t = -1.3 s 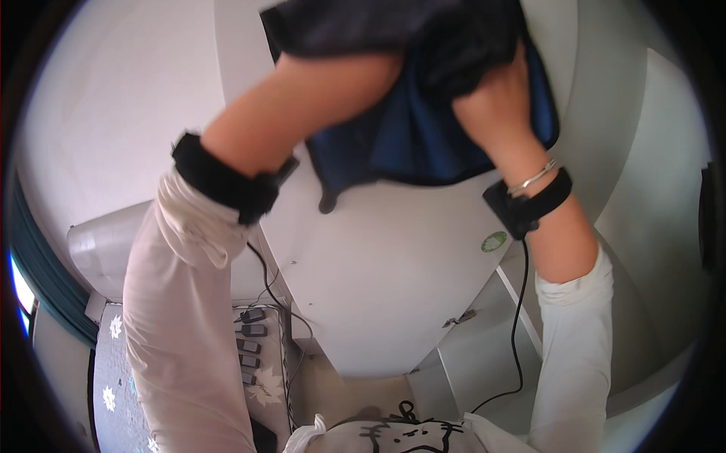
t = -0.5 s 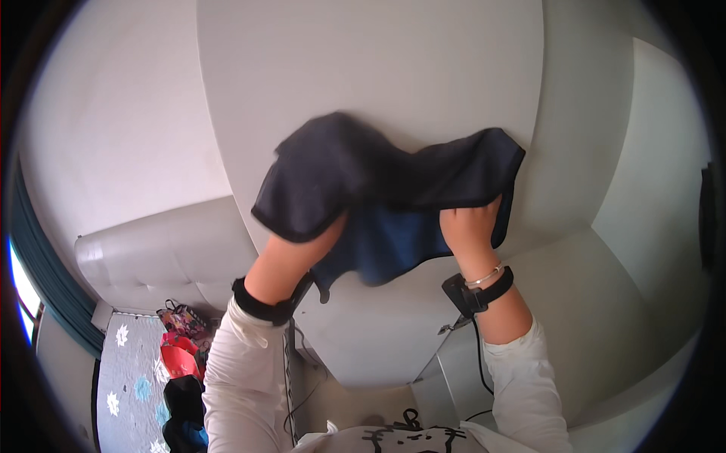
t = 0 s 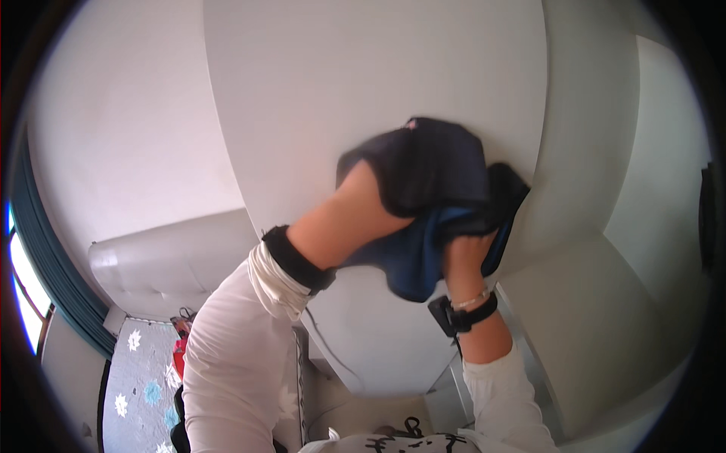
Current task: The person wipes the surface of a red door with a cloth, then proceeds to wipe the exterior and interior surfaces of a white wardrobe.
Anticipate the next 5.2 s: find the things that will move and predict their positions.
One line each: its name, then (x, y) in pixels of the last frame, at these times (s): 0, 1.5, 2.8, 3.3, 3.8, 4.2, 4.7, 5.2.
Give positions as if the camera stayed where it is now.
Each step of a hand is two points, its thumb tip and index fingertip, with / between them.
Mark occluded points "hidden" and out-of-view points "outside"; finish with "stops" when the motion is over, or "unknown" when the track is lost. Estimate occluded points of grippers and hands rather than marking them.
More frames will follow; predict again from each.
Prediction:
dark gray and blue cloth: (433, 198) (383, 167) (367, 235) (393, 262) (422, 295) (439, 228) (449, 250) (397, 304)
left hand: (430, 174)/(452, 150) (353, 173)/(363, 148) (357, 248)/(345, 221) (391, 273)/(382, 247) (421, 293)/(414, 273) (437, 235)/(436, 202) (441, 268)/(457, 248) (381, 307)/(392, 286)
right hand: (462, 194)/(487, 165) (402, 140)/(410, 95) (388, 229)/(366, 194) (408, 244)/(399, 215) (440, 275)/(452, 245) (456, 222)/(489, 198) (451, 250)/(471, 234) (408, 291)/(430, 273)

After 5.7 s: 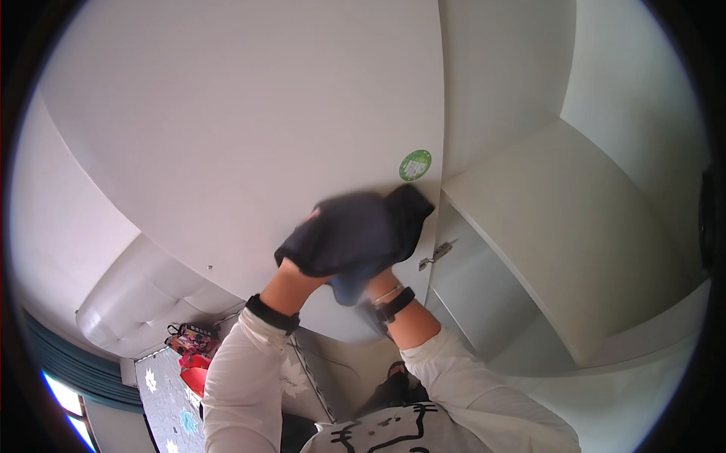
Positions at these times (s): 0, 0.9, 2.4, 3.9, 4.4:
dark gray and blue cloth: (357, 236) (407, 191) (520, 248) (623, 367) hidden
left hand: (342, 246)/(348, 216) (403, 200)/(397, 161) (534, 262)/(543, 237) (611, 375)/(640, 358) unknown
right hand: (345, 233)/(358, 208) (411, 189)/(421, 168) (528, 285)/(540, 266) (612, 377)/(639, 367) unknown

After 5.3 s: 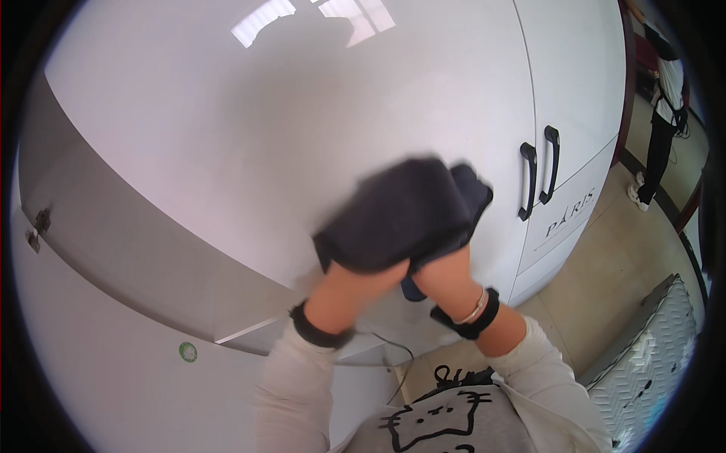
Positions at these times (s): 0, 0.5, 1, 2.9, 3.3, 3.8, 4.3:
dark gray and blue cloth: (406, 217) (418, 144) (387, 112) (304, 141) (282, 102) (325, 130) (445, 181)
left hand: (405, 230)/(424, 204) (428, 160)/(444, 134) (380, 115)/(405, 81) (297, 147)/(287, 110) (290, 127)/(265, 89) (330, 169)/(316, 132) (439, 189)/(453, 163)
right hand: (404, 229)/(408, 201) (427, 166)/(432, 127) (407, 126)/(401, 74) (346, 128)/(300, 82) (318, 73)/(275, 30) (371, 117)/(331, 71) (454, 179)/(455, 142)

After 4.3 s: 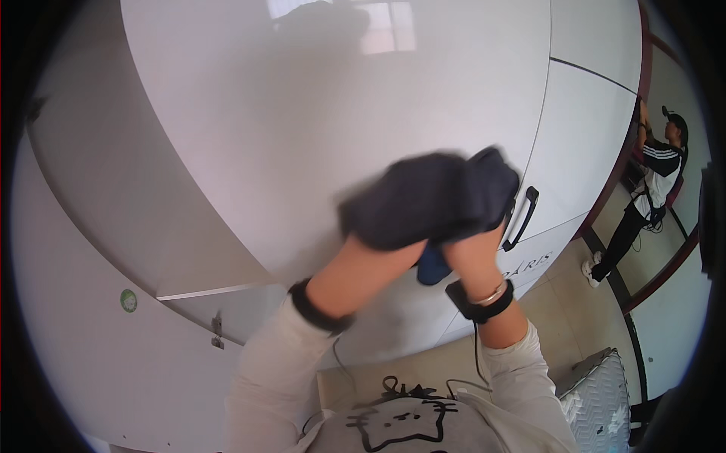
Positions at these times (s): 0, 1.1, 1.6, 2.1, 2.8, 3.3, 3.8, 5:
dark gray and blue cloth: (433, 204) (364, 277) (327, 259) (374, 229) (429, 253) (469, 240) (474, 232) (457, 258)
left hand: (428, 209)/(449, 191) (365, 292)/(371, 266) (371, 260)/(351, 233) (395, 262)/(384, 230) (443, 270)/(443, 239) (482, 258)/(481, 223) (480, 253)/(483, 217) (460, 260)/(466, 231)
right hand: (440, 205)/(452, 174) (364, 281)/(370, 253) (348, 260)/(323, 243) (378, 239)/(373, 200) (430, 257)/(440, 231) (471, 240)/(485, 212) (482, 231)/(490, 209) (460, 263)/(477, 230)

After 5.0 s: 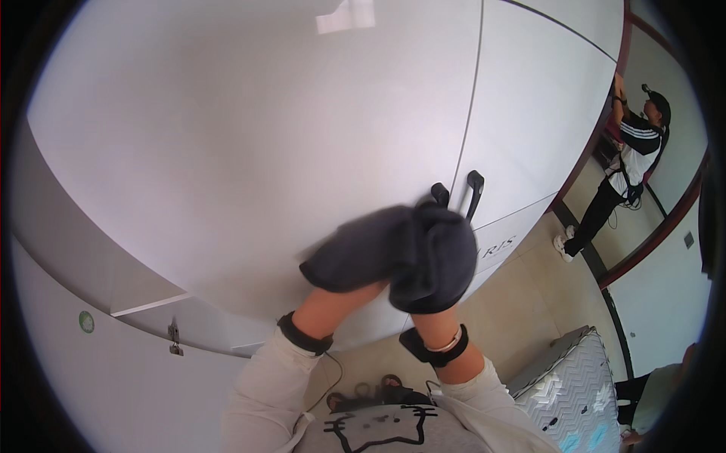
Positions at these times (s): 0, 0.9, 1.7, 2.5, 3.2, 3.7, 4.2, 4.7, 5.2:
dark gray and blue cloth: (399, 255) (347, 287) (361, 292) (400, 289) (413, 280) (352, 302) (309, 309) (277, 314) (240, 308)
left hand: (403, 257)/(408, 224) (317, 296)/(313, 273) (364, 295)/(376, 279) (412, 295)/(421, 279) (412, 287)/(425, 275) (335, 308)/(338, 294) (301, 308)/(292, 303) (286, 307)/(264, 292) (274, 301)/(252, 285)
right hand: (404, 260)/(424, 221) (363, 298)/(362, 284) (361, 288)/(366, 277) (393, 281)/(401, 270) (410, 272)/(413, 263) (356, 298)/(358, 278) (297, 311)/(288, 299) (256, 323)/(245, 316) (222, 320)/(212, 313)

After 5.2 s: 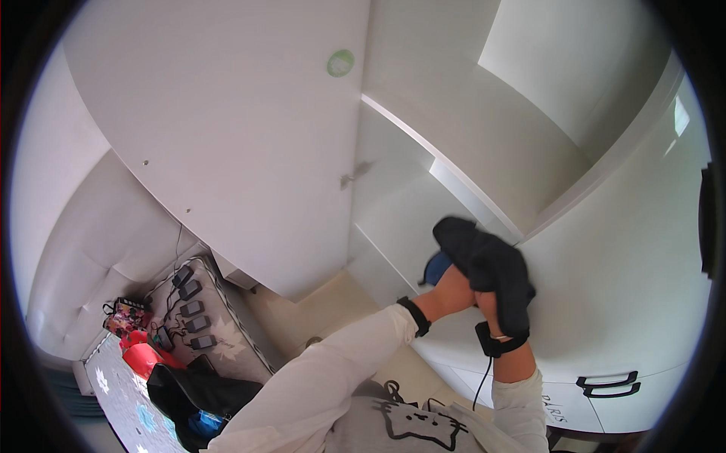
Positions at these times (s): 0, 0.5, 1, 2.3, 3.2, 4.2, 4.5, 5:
dark gray and blue cloth: (485, 263) (492, 229) (444, 221) (244, 164) (211, 181) (241, 237) (299, 294) (455, 304)
white wardrobe door with green sticker inside: (238, 136) (238, 136) (238, 136) (225, 76) (229, 70) (277, 57) (364, 99) (483, 151)
left hand: (493, 284)/(497, 256) (480, 230)/(491, 203) (430, 233)/(436, 210) (229, 200)/(214, 175) (210, 191)/(200, 171) (229, 222)/(235, 207) (262, 269)/(272, 262) (408, 303)/(417, 293)
right hand: (485, 261)/(490, 248) (497, 220)/(504, 203) (465, 206)/(469, 198) (243, 140)/(246, 116) (193, 197)/(188, 178) (203, 246)/(190, 212) (265, 273)/(259, 253) (435, 289)/(440, 272)

